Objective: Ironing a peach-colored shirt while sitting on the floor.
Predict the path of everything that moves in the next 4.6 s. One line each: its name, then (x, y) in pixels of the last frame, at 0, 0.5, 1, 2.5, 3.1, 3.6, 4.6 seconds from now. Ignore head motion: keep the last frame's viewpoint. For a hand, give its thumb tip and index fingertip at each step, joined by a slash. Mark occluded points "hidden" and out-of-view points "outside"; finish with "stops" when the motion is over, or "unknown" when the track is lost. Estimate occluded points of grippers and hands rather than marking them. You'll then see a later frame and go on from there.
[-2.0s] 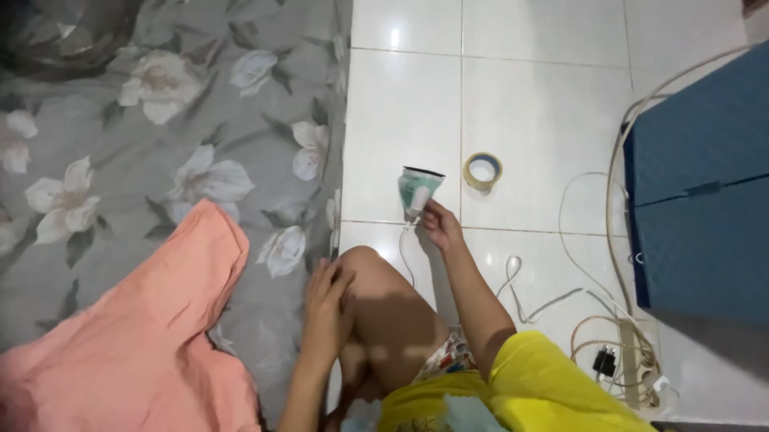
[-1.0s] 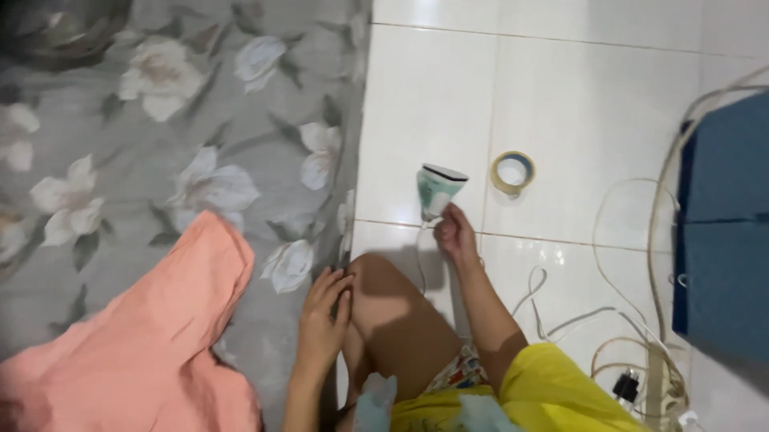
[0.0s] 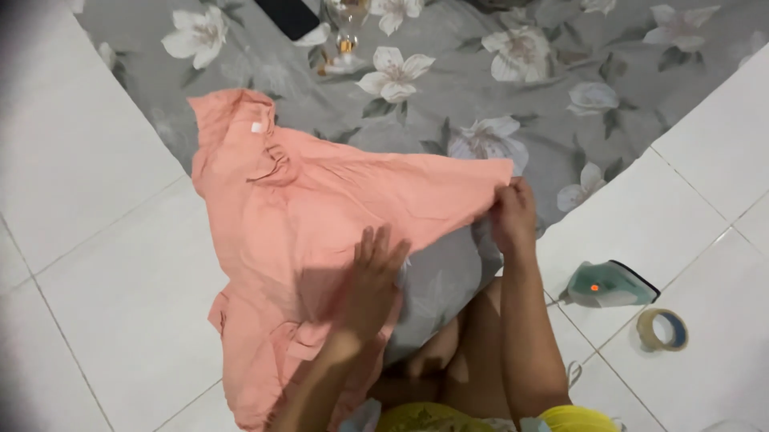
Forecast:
clear spray bottle with gold collar: (347, 20) (347, 20) (347, 20) (347, 20) (347, 20) (418, 86) (498, 297)
left hand: (393, 285)/(405, 242) (358, 246)/(339, 214) (294, 145)/(285, 149) (433, 206)/(393, 160) (396, 183)/(395, 167) (393, 174)/(395, 173) (357, 411)/(365, 384)
right hand: (496, 189)/(494, 188) (484, 223)/(484, 204) (505, 208)/(494, 232) (477, 211)/(515, 169) (351, 68)/(329, 44) (378, 124)/(382, 106) (474, 269)/(473, 225)

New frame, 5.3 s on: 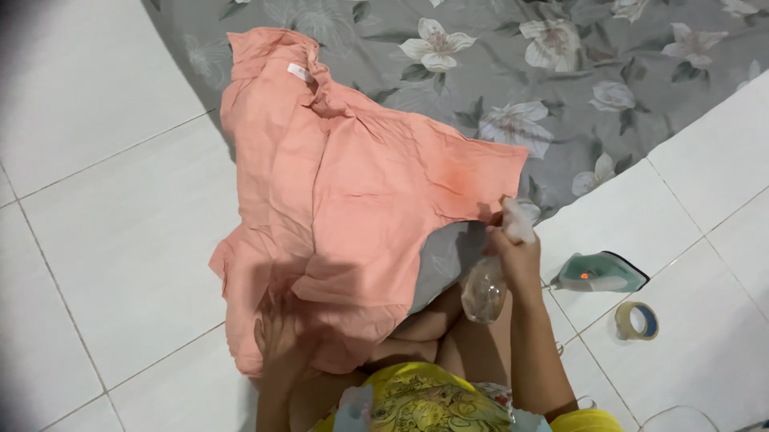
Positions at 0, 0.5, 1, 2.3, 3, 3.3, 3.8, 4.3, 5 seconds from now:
clear spray bottle with gold collar: (493, 270) (441, 295) (455, 328) (595, 126) (595, 126) (595, 126) (582, 154) (518, 230) (566, 190)
left hand: (324, 348)/(295, 313) (294, 340)/(265, 317) (278, 343)/(267, 331) (473, 265)/(474, 259) (408, 239)/(414, 240) (400, 241)/(400, 232) (429, 244)/(429, 233) (429, 250)/(431, 242) (461, 248)/(458, 238)
right hand: (490, 231)/(499, 203) (418, 261)/(416, 226) (425, 299)/(421, 279) (534, 150)/(559, 118) (492, 230)/(508, 216) (506, 219)/(535, 188) (539, 137)/(539, 114) (489, 210)/(486, 192) (553, 161)/(559, 130)

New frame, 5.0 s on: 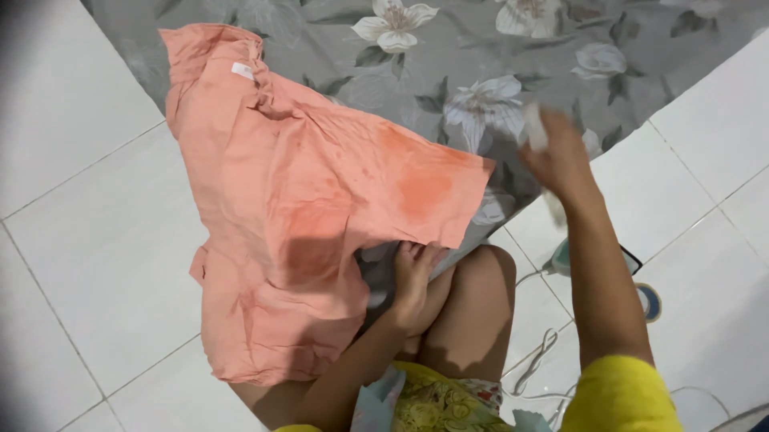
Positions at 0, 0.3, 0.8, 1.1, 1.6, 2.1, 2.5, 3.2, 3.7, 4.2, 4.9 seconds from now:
teal and white clothes iron: (565, 258) (565, 258) (565, 258) (565, 258) (565, 258) (611, 261) (678, 258) (491, 204) (451, 170) (426, 157) (503, 198)
clear spray bottle with gold collar: (547, 170) (555, 103) stops
left hand: (436, 241)/(434, 230) (436, 241)/(432, 234) (442, 242)/(436, 239) (439, 242)/(431, 238) (414, 230)/(417, 239) (420, 237)/(419, 231) (424, 242)/(424, 234) (421, 248)/(428, 240) (426, 247)/(434, 248) stops
right hand: (527, 142)/(530, 107) (512, 130)/(515, 96) (482, 153)/(486, 152) (500, 192)/(504, 200) (481, 245)/(478, 246) (575, 257)/(585, 265) (666, 256)/(684, 263) (476, 189)/(489, 167) (435, 161)/(457, 149) (403, 141)/(428, 129) (485, 181)/(509, 176)

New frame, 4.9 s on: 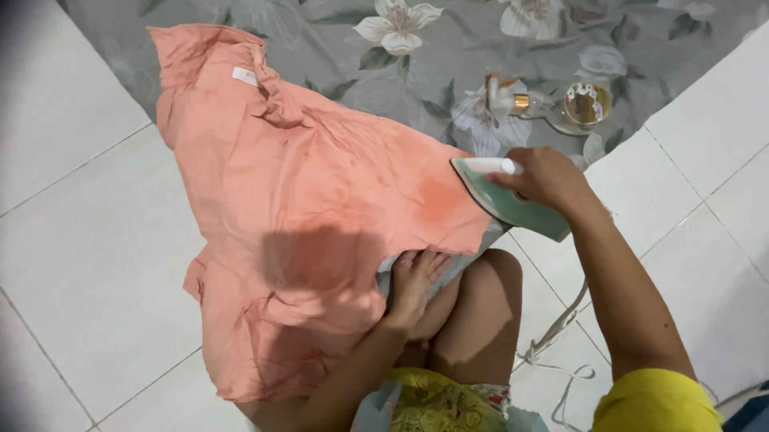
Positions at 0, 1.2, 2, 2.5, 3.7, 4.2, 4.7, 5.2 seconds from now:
teal and white clothes iron: (514, 198) (506, 159) (432, 118) (528, 160) (482, 193) (462, 202) (460, 205) (503, 192)
left hand: (430, 248)/(438, 247) (430, 128)/(425, 120) (340, 93)/(327, 97) (426, 159)/(426, 150) (390, 258)/(400, 224) (379, 245)/(381, 230) (419, 288)/(430, 271) (460, 270)/(450, 236)
right hand: (490, 180)/(512, 174) (474, 156)/(491, 148) (393, 123)/(414, 112) (497, 153)/(519, 144) (459, 200)/(465, 178) (443, 237)/(452, 214) (433, 237)/(455, 216) (482, 199)/(500, 177)

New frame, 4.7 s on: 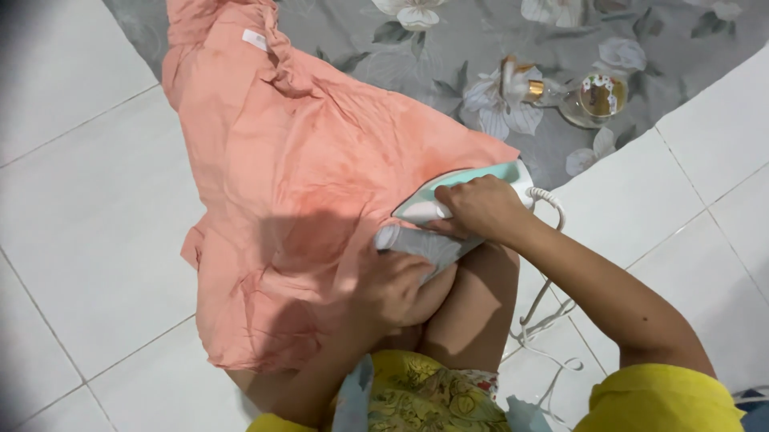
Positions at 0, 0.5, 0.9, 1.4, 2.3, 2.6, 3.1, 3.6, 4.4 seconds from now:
teal and white clothes iron: (464, 197) (507, 186) (460, 174) (474, 170) (416, 146) (412, 156) (402, 137) (441, 173) (429, 140)
left hand: (412, 279)/(426, 262) (455, 264)/(449, 228) (452, 259)/(444, 227) (381, 148)/(374, 130) (367, 98)/(361, 91) (365, 113)/(366, 90) (355, 108)/(356, 79) (399, 155)/(391, 124) (420, 246)/(406, 210)
right hand: (431, 229)/(455, 208) (484, 193)/(504, 172) (433, 165)/(461, 151) (459, 158)/(471, 138) (407, 124)/(398, 92) (408, 128)/(395, 100) (395, 109)/(387, 80) (430, 140)/(424, 115) (420, 111)/(409, 87)

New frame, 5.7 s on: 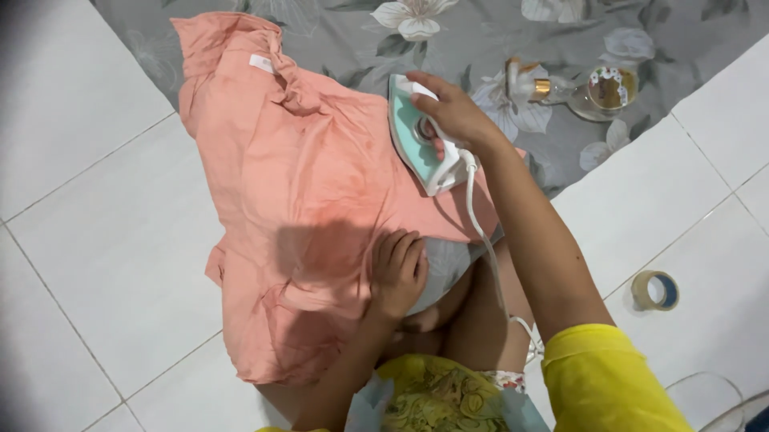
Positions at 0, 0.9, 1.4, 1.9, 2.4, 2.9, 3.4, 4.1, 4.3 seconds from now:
teal and white clothes iron: (423, 137) (419, 152) (516, 171) (512, 164) (493, 143) (558, 192) (453, 157) (538, 163) (541, 189)
left hand: (422, 252)/(420, 240) (423, 255)/(423, 234) (455, 266)/(440, 223) (453, 266)/(448, 226) (452, 265)/(449, 230) stops
right hand: (413, 100)/(405, 77) (408, 118)/(402, 93) (513, 144)/(507, 119) (508, 145)/(496, 121) (482, 120)/(474, 98) (553, 169)/(542, 143) (436, 131)/(430, 113) (526, 140)/(516, 121) (530, 182)/(508, 156)

